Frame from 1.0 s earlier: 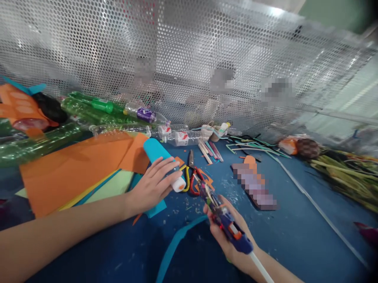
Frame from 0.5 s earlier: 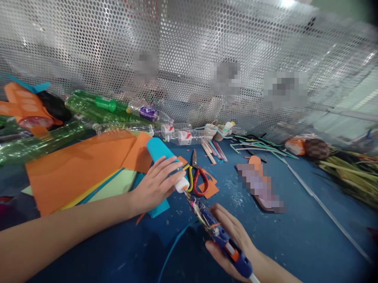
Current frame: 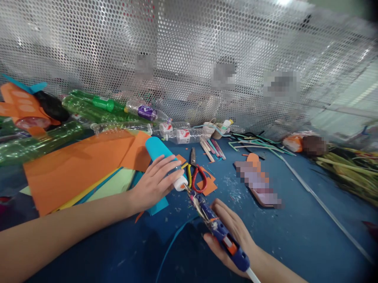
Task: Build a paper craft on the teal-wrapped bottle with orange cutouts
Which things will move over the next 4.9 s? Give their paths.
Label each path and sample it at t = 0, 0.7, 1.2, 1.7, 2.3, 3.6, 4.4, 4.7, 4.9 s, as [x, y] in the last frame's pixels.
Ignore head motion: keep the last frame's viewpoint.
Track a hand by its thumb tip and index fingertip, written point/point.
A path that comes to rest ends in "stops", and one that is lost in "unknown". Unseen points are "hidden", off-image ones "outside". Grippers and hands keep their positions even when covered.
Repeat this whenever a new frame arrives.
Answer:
teal-wrapped plastic bottle: [163, 159] [164, 159] [163, 159] [163, 159] [163, 159] [164, 159] [169, 163] [174, 167] [175, 169]
dark blue hot glue gun: [220, 231] [217, 234] [223, 230] [219, 233] [214, 239] [229, 192] [212, 182] stops
teal paper propeller strip: [175, 237] [175, 237] [175, 237] [175, 237] [175, 237] [175, 237] [178, 231] [183, 222] [179, 215]
left hand: [176, 182]/[183, 173] [175, 182]/[183, 173] [175, 182]/[183, 172] [174, 181]/[182, 170] [174, 181]/[183, 173] [175, 182]/[183, 173] [177, 189]/[189, 183] [178, 199]/[190, 192] [179, 201]/[191, 197]
right hand: [209, 229]/[207, 221] [205, 233]/[206, 226] [211, 227]/[212, 227] [207, 230]/[209, 229] [204, 234]/[207, 234] [225, 201]/[233, 197] [190, 227]/[182, 219] [196, 215]/[193, 216] [194, 212]/[194, 215]

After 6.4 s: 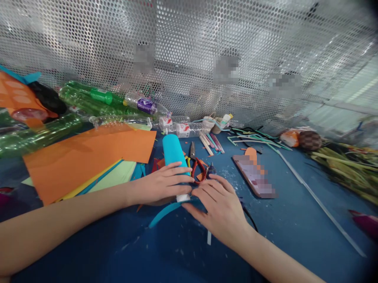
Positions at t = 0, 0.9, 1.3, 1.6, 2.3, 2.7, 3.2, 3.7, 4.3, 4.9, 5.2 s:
teal-wrapped plastic bottle: [175, 162] [174, 149] [165, 136] [159, 138] [166, 138] [171, 145] [168, 147] stops
teal paper propeller strip: [180, 204] [175, 173] [154, 165] [147, 167] [130, 158] [135, 158] [134, 152] stops
scissors with yellow and red handles: [194, 163] [194, 163] [194, 163] [194, 163] [194, 163] [194, 163] [196, 160] [206, 155] stops
left hand: [179, 195]/[191, 192] [172, 176]/[186, 168] [155, 158]/[168, 158] [145, 147]/[160, 145] [157, 148]/[159, 132] [162, 151]/[169, 134] [175, 176]/[178, 165] [178, 178]/[176, 168] [176, 169]/[176, 168] [147, 115]/[146, 128] [106, 153]/[108, 143]
right hand: [187, 199]/[191, 198] [215, 177]/[211, 170] [204, 184]/[200, 180] [203, 186]/[199, 182] [203, 187]/[198, 184] [192, 192]/[183, 181] [200, 172]/[195, 171] [212, 167]/[209, 168] [178, 182]/[173, 178] [165, 208]/[151, 195] [168, 196]/[159, 186]

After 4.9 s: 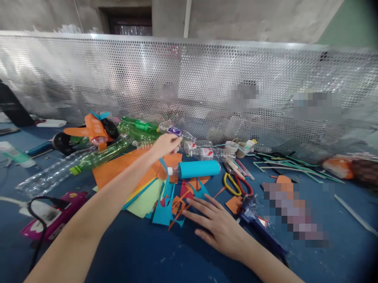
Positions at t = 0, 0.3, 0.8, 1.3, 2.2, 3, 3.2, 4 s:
small orange paper piece: [171, 161] [171, 161] [171, 161] [171, 161] [171, 160] [194, 170] [196, 213] [195, 220]
left hand: [182, 144]/[179, 153] [146, 172]/[147, 163] [142, 178]/[152, 161] [144, 179]/[152, 160] [168, 160]/[167, 157] [191, 157]/[195, 157] [207, 192]/[211, 195] [179, 246]/[178, 229]
right hand: [198, 229]/[185, 214] [199, 218]/[190, 206] [200, 218]/[190, 206] [201, 219]/[190, 207] [201, 219]/[189, 206] [220, 202]/[221, 187] [216, 210]/[205, 206] [212, 235]/[205, 229]

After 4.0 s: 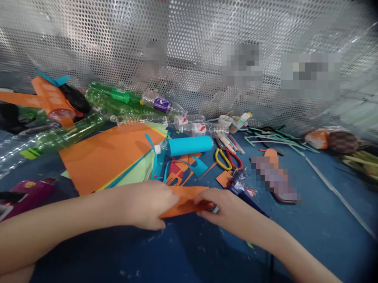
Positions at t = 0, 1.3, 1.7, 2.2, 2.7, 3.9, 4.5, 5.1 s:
small orange paper piece: [184, 200] [179, 194] [179, 194] [179, 194] [179, 194] [185, 192] [190, 182] [193, 179]
left hand: [167, 227]/[166, 209] [160, 192]/[174, 183] [160, 193]/[169, 188] [160, 193]/[168, 189] [164, 195]/[168, 187] [161, 194]/[172, 184] [175, 196]/[177, 194] [176, 192]/[180, 190]
right hand: [202, 211]/[195, 206] [205, 192]/[205, 191] [204, 192]/[205, 191] [204, 192]/[206, 192] [204, 192]/[205, 192] [199, 203]/[196, 190] [207, 186]/[198, 182] [205, 188]/[199, 181]

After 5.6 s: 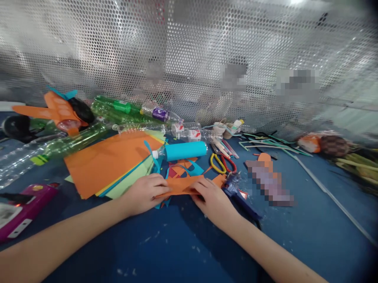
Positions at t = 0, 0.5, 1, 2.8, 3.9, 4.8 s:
small orange paper piece: [184, 186] [182, 187] [181, 186] [193, 156] [225, 156] [225, 156]
large orange paper sheet: [105, 161] [105, 161] [105, 161] [107, 159] [122, 145] [173, 179]
left hand: [168, 194]/[172, 193] [162, 191]/[172, 188] [163, 194]/[168, 185] [139, 159]/[132, 145] [122, 124]/[116, 143] [154, 250]/[166, 206]
right hand: [195, 193]/[190, 192] [201, 193]/[192, 189] [199, 196]/[192, 195] [218, 172]/[212, 164] [209, 173]/[205, 159] [208, 215]/[199, 208]

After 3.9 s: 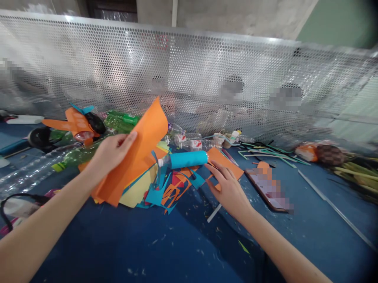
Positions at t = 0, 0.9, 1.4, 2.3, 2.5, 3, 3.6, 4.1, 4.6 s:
large orange paper sheet: [135, 153] [178, 184] [177, 183] [176, 173] [176, 173] [176, 173] [178, 176] stops
left hand: [137, 136]/[130, 151] [162, 250]/[172, 210] [166, 225]/[167, 213] [158, 199]/[158, 181] [158, 200]/[161, 184] [161, 202]/[158, 196] [159, 202]/[151, 204] [159, 202]/[155, 198] [158, 202]/[156, 194]
right hand: [210, 179]/[206, 166] [211, 218]/[202, 212] [202, 220]/[190, 214] [202, 195]/[207, 186] [201, 195]/[206, 185] [207, 193]/[207, 186] [209, 201]/[208, 192] [209, 204]/[209, 199] [209, 204]/[209, 204]

